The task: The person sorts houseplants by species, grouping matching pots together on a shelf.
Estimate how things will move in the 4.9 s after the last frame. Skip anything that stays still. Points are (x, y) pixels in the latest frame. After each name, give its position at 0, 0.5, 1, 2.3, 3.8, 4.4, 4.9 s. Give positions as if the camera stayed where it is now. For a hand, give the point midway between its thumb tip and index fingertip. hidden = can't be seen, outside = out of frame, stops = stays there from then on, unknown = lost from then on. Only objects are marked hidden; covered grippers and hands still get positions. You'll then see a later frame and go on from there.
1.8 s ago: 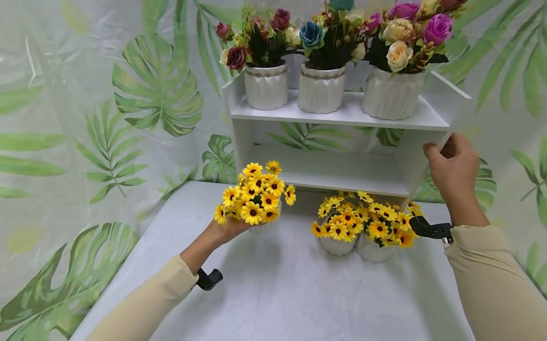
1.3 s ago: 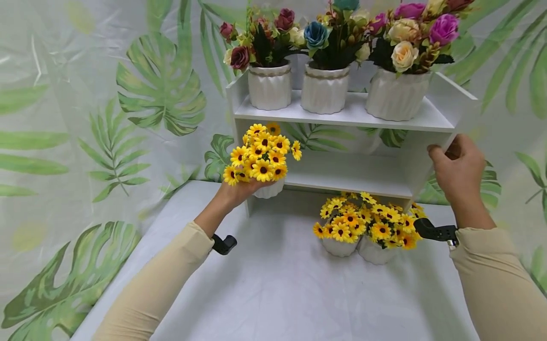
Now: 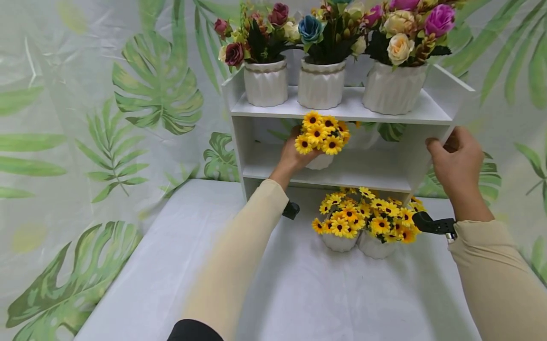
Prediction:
white pot of yellow sunflowers: (320, 141) (368, 147) (379, 152) stops
left hand: (320, 136) (363, 143) (376, 148) (367, 161) (344, 222) (356, 221) (355, 223)

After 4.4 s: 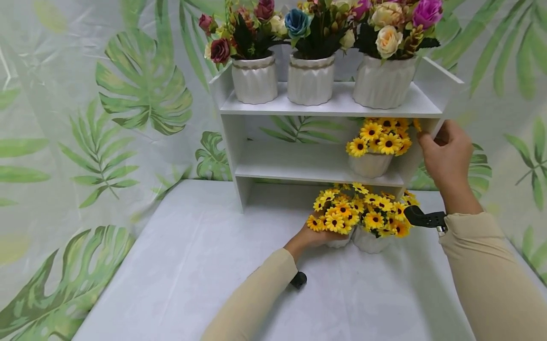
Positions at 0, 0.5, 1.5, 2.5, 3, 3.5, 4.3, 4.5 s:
white pot of yellow sunflowers: (336, 218) (335, 217) hidden (277, 218) (286, 175) (302, 150) (313, 140) (313, 140)

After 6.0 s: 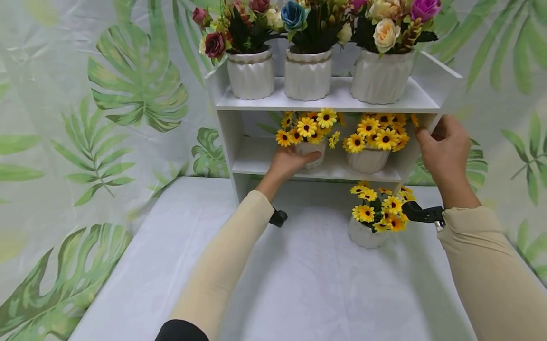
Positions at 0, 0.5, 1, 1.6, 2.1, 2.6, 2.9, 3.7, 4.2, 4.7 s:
white pot of yellow sunflowers: (374, 215) (374, 215) (374, 215) (374, 215) (376, 214) (376, 214) (376, 214) (353, 219) (287, 211) (253, 169)
left hand: (314, 141) (305, 175) (335, 209) (364, 221) (378, 219) (377, 218) (377, 219) (356, 224) (293, 219) (262, 176)

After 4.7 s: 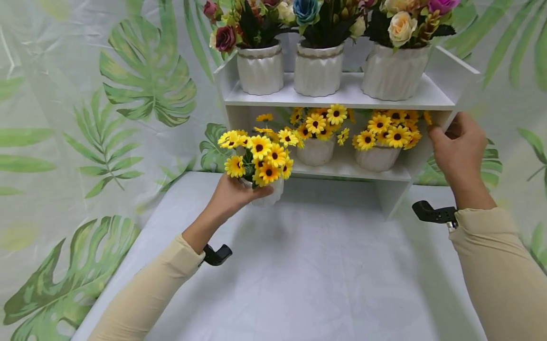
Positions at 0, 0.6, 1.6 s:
white pot of yellow sunflowers: (262, 165) (264, 138) (265, 131)
left hand: (270, 173) (271, 143) (270, 132)

